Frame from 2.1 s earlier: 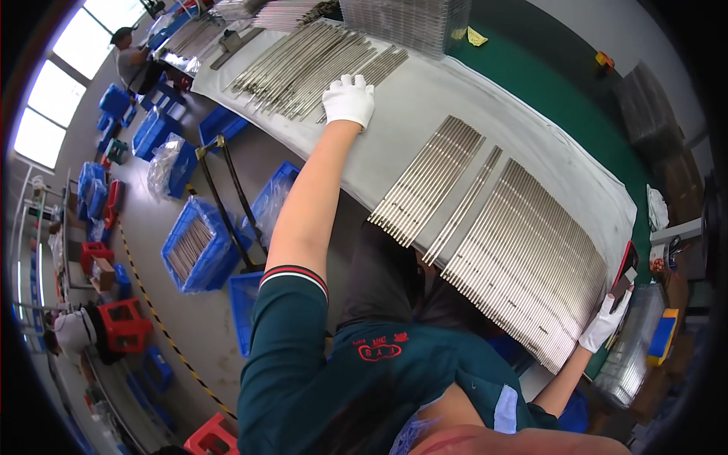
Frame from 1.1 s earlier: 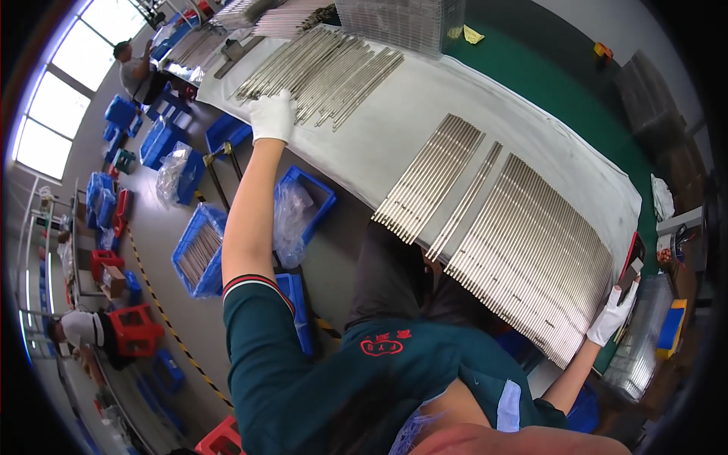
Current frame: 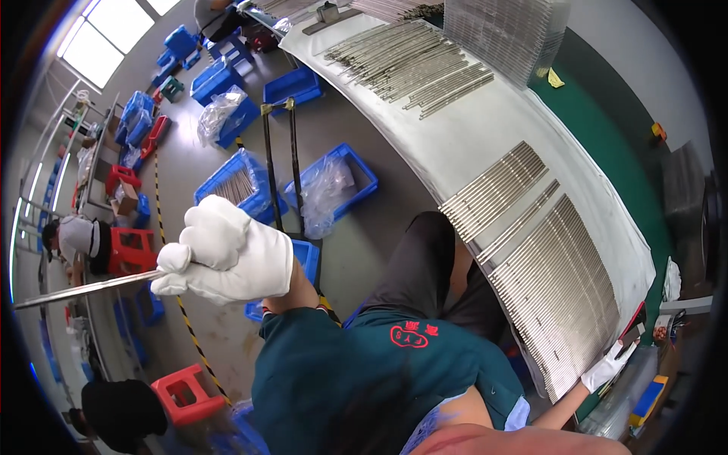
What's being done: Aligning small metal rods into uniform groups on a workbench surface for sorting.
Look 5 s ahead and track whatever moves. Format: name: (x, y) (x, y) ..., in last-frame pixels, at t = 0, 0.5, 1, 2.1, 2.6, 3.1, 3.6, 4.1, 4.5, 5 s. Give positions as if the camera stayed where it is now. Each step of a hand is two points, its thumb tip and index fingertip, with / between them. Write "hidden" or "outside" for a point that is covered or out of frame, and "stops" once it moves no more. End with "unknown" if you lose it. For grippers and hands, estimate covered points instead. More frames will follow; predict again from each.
single metal rod: (91, 288) (138, 177) hidden hidden hidden hidden hidden hidden hidden hidden
left hand: (157, 293)/(178, 259) (240, 217)/(276, 173) (401, 107)/(390, 107) (453, 102)/(460, 94) (445, 98)/(453, 87) (492, 180)/(499, 157) (502, 205)/(514, 179) (514, 232)/(532, 210) (505, 220)/(523, 199) (505, 221)/(527, 208)

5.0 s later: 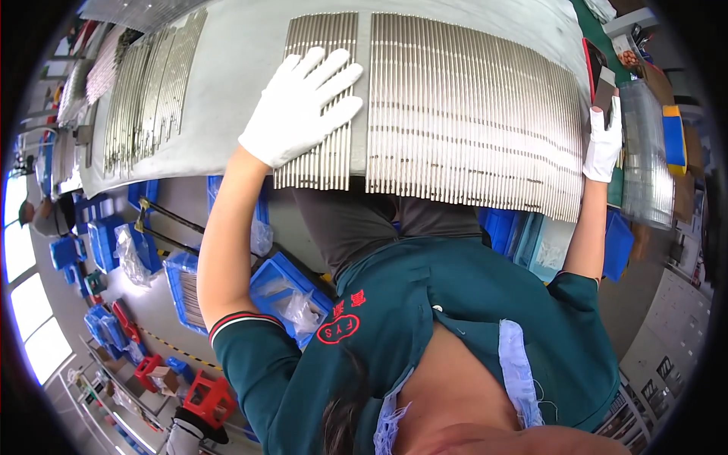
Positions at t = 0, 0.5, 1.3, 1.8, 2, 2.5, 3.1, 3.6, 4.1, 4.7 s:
left hand: (343, 106)/(353, 69) (339, 97)/(335, 58) (379, 113)/(399, 86) (367, 73)/(368, 33) (314, 89)/(314, 51) (389, 93)/(381, 45) (376, 92)/(374, 52) (384, 91)/(374, 45) (347, 75)/(359, 48) (365, 84)/(380, 59)

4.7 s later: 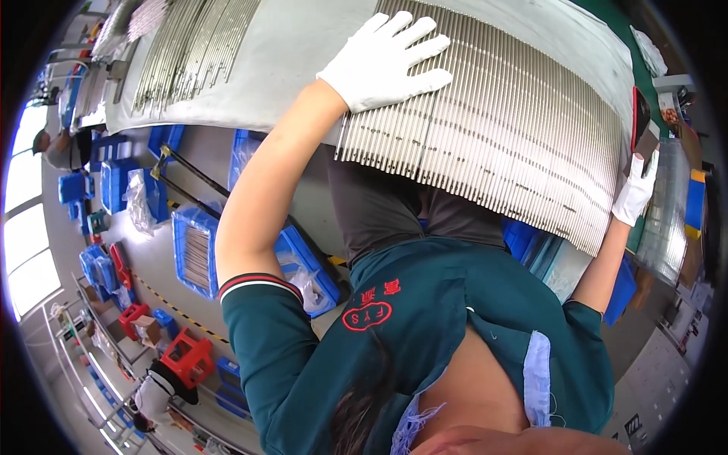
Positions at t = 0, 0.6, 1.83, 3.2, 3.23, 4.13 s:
left hand: (428, 77)/(447, 57) (437, 80)/(447, 43) (434, 103)/(451, 76) (441, 96)/(465, 86) (435, 94)/(461, 85) (463, 121)/(479, 80)

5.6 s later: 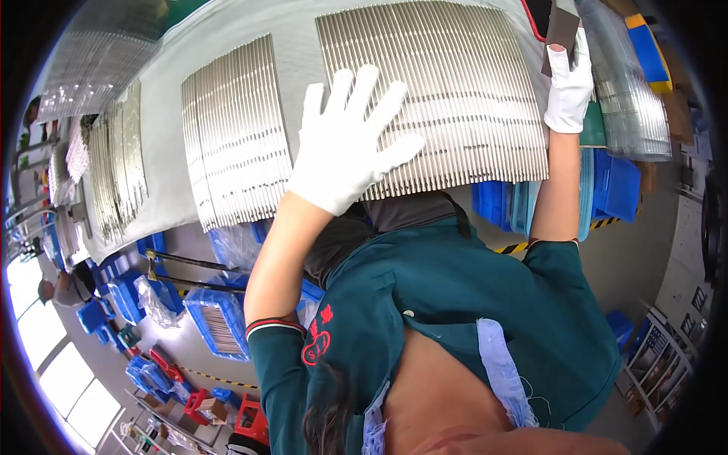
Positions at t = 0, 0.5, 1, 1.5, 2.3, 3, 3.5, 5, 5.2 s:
dark sanding block: (562, 32) (563, 31) (564, 32) (559, 37) (555, 37) (564, 49) (566, 54) (520, 15) outside
aligned row of metal rods: (370, 114) (357, 116) (373, 112) (382, 109) (377, 109) (403, 105) (401, 104) (356, 99) (349, 104)
left hand: (410, 142)/(390, 86) (361, 147)/(340, 97) (378, 151)/(364, 99) (455, 137)/(438, 80) (447, 137)/(431, 84) (486, 134)/(476, 76) (449, 137)/(438, 81) (429, 198)/(423, 146) (386, 199)/(362, 143)
right hand: (553, 43)/(577, 28) (553, 43)/(579, 29) (553, 44)/(574, 27) (545, 47)/(567, 24) (543, 44)/(563, 24) (542, 46)/(570, 19) (543, 49)/(574, 22) (503, 36)/(526, 1) outside

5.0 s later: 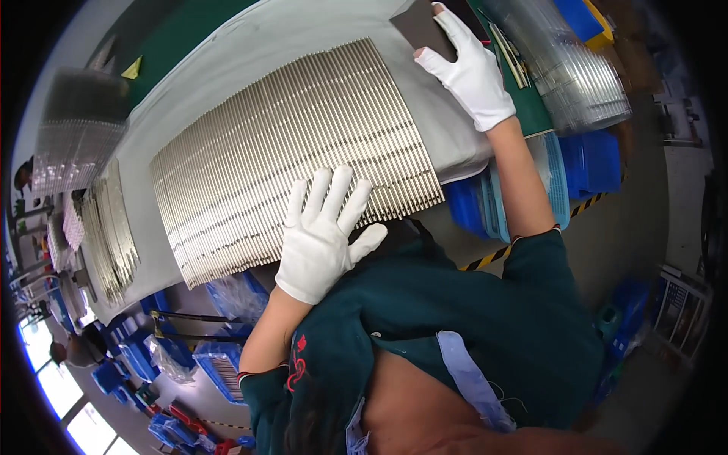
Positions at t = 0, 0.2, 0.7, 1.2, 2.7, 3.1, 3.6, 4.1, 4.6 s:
dark sanding block: (423, 27) (354, 9) outside stops
left hand: (380, 230)/(362, 183) (341, 238)/(308, 192) (291, 256)/(248, 226) (337, 238)/(294, 197) (333, 243)/(291, 201) (335, 242)/(293, 201) (336, 239)/(295, 199) stops
right hand: (417, 53)/(437, 7) (360, 29)/outside (378, 154)/(366, 79) (409, 241)/(399, 166) (424, 258)/(402, 226) (454, 236)/(435, 198) (419, 250)/(394, 212) (402, 254)/(373, 216) (428, 240)/(401, 200)

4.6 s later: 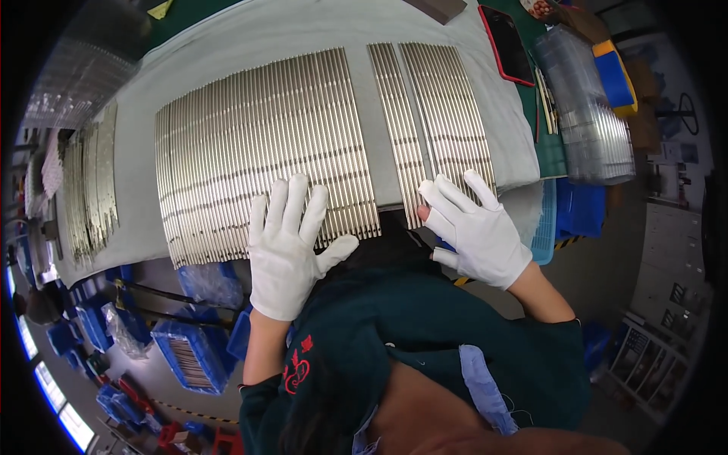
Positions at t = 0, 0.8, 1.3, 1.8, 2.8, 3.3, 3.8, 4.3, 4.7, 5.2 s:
aligned row of metal rods: (318, 148) (316, 145) (314, 150) (315, 149) (300, 151) (292, 155) (295, 153) (288, 154) (292, 151) (287, 154)
left hand: (353, 239)/(315, 187) (354, 236)/(319, 184) (332, 246)/(297, 201) (333, 247)/(300, 199) (330, 268)/(319, 243) (288, 262)/(269, 237) (269, 267)/(246, 242) (263, 264)/(235, 244) (247, 268)/(219, 250) (255, 266)/(227, 245)
right hand: (436, 255)/(420, 212) (413, 258)/(395, 217) (405, 254)/(384, 212) (376, 260)/(352, 221) (271, 69)/(272, 41) (310, 68)/(294, 22) (324, 54)/(314, 27) (229, 74)/(233, 45) (286, 57)/(282, 30) (240, 75)/(244, 51)

